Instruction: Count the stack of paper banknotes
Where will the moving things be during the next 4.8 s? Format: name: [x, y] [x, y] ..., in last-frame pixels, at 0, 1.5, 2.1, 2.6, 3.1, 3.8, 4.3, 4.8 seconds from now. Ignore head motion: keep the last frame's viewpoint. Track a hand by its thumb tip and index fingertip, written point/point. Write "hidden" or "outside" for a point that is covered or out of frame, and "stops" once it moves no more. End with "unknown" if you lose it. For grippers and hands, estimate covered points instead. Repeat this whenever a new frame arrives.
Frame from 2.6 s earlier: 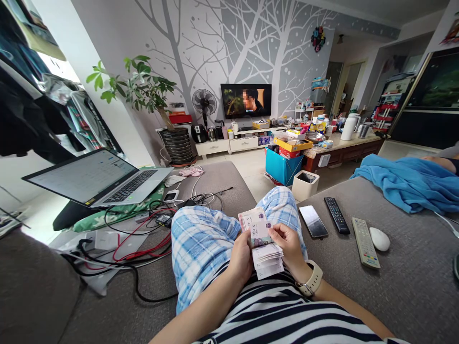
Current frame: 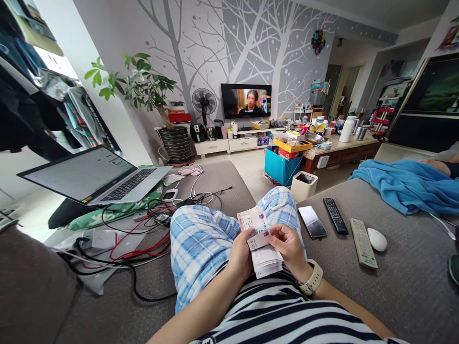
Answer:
right hand: [266, 235]/[269, 235] [270, 227]/[272, 239] stops

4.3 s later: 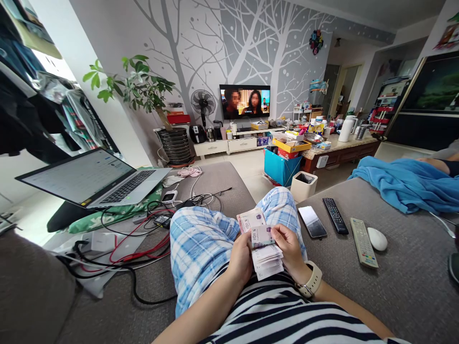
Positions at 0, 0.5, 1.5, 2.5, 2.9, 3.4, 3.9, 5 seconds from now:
right hand: [272, 229]/[270, 238] [272, 230]/[272, 241] [266, 231]/[274, 227] [267, 232]/[269, 238] [270, 230]/[269, 240] stops

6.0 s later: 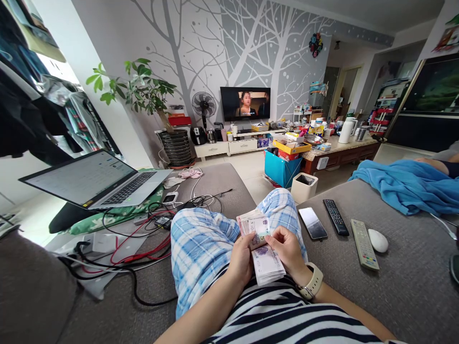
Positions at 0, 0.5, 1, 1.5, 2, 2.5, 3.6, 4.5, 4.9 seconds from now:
right hand: [266, 236]/[274, 244] [267, 233]/[273, 242] [267, 232]/[271, 241] [267, 233]/[268, 238] [267, 233]/[267, 239] [269, 233]/[269, 242] [270, 233]/[272, 245] [264, 239]/[271, 247] [265, 238]/[274, 229]

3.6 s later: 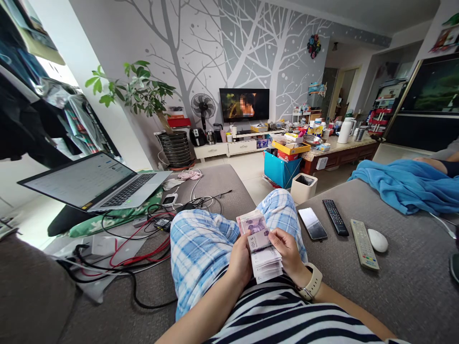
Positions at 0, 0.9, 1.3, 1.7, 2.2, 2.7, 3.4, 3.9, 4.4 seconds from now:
left hand: [252, 230]/[257, 227] [253, 231]/[257, 230] [257, 235]/[257, 230] [260, 236]/[258, 231] [253, 232]/[258, 227] [254, 233]/[257, 227] [254, 232]/[257, 226] [254, 233]/[256, 230] [258, 237]/[257, 231]
right hand: [269, 234]/[272, 246] [263, 240]/[270, 248] [265, 239]/[273, 230] [267, 237]/[272, 225] [266, 237]/[267, 225] [269, 235]/[267, 241] [271, 233]/[271, 245] [266, 238]/[268, 249] [264, 240]/[272, 234]

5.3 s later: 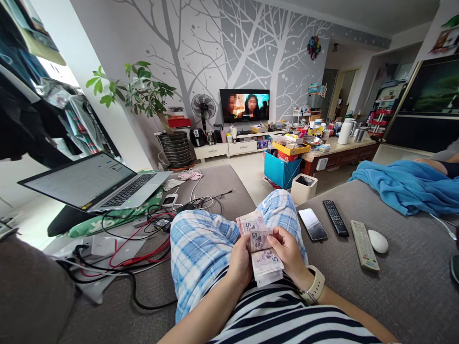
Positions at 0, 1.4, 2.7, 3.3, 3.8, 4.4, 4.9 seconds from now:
right hand: [268, 236]/[268, 240] [274, 232]/[272, 253] [267, 236]/[273, 244] [268, 235]/[267, 241] stops

